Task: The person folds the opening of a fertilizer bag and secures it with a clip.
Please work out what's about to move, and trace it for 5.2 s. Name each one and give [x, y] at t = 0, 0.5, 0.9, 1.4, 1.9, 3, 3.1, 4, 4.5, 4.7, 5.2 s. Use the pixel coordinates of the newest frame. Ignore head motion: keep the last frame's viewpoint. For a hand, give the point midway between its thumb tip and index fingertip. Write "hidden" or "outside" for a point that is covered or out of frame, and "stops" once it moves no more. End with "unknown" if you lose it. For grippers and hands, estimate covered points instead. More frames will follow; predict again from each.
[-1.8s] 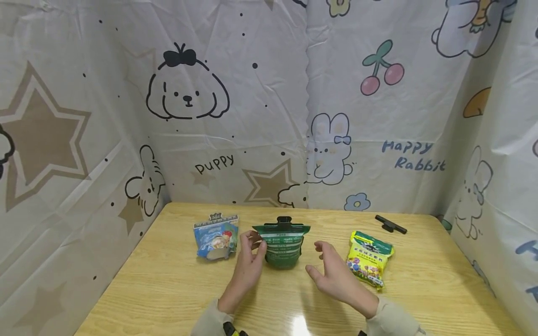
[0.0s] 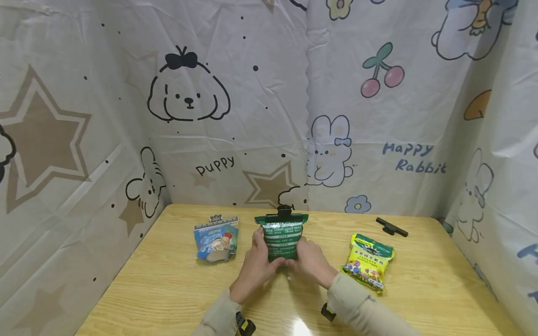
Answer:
left hand: [267, 240] [270, 237] [270, 236] [266, 234] [263, 232] [263, 230] [262, 230] [266, 231] [264, 230] stops
right hand: [284, 250] [282, 250] [282, 250] [281, 248] [280, 245] [278, 237] stops

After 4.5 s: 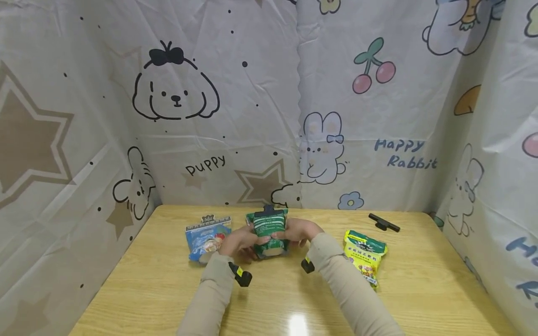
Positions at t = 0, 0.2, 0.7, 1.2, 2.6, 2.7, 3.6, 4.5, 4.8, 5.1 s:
left hand: [257, 229] [256, 229] [254, 227] [248, 227] [297, 215] [301, 216] [337, 234] [345, 236] stops
right hand: [273, 236] [273, 236] [272, 236] [269, 236] [309, 196] [315, 197] [367, 229] [368, 253] [366, 251] [367, 248]

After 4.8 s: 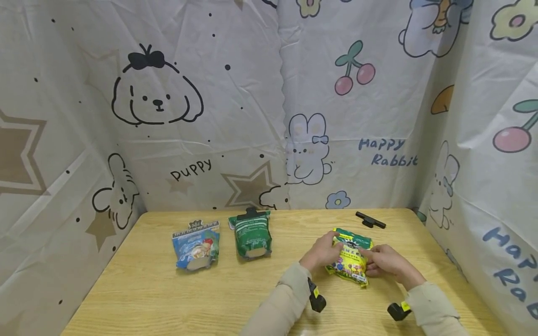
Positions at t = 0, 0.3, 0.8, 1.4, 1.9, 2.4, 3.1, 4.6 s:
yellow fertilizer bag: [351, 257] [350, 252] [341, 242] [324, 234] [310, 232] [304, 234] [303, 236] [303, 239]
left hand: [333, 234] [334, 231] [325, 226] [307, 222] [292, 221] [285, 221] [285, 226] [288, 230]
right hand: [354, 249] [355, 246] [346, 238] [329, 231] [315, 229] [309, 229] [310, 222] [307, 226]

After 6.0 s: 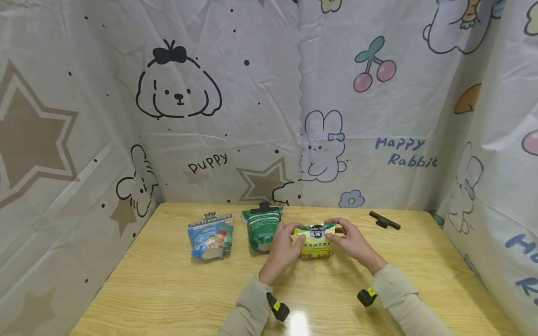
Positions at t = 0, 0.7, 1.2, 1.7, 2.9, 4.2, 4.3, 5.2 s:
right hand: [317, 226] [317, 229] [311, 232] stops

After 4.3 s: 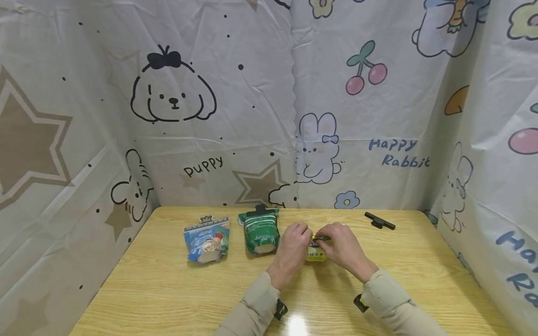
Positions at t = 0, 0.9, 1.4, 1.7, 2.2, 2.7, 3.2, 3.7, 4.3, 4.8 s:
left hand: [304, 234] [304, 233] [304, 235] [301, 234] [301, 236] [296, 240] [292, 240] [289, 239] [311, 238] [311, 238]
right hand: [309, 238] [309, 236] [309, 237] [308, 238] [308, 239] [308, 238] [314, 237] [316, 237] [320, 240] [347, 215]

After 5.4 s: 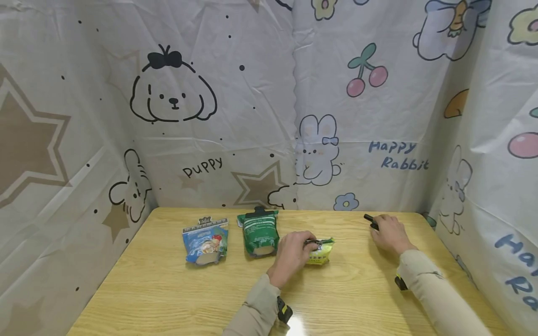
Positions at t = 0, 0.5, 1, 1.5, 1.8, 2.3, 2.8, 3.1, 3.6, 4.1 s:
black bag clip: [376, 223] [376, 222] [375, 221] [379, 218] [381, 218] [370, 216] [344, 212] [324, 217] [305, 228] [304, 232]
left hand: [311, 240] [310, 240] [310, 240] [310, 241] [308, 241] [302, 242] [299, 243] [295, 241] [292, 237] [291, 237]
right hand: [363, 222] [364, 227] [365, 227] [369, 221] [372, 220] [361, 213] [335, 211] [317, 218] [299, 227] [299, 231]

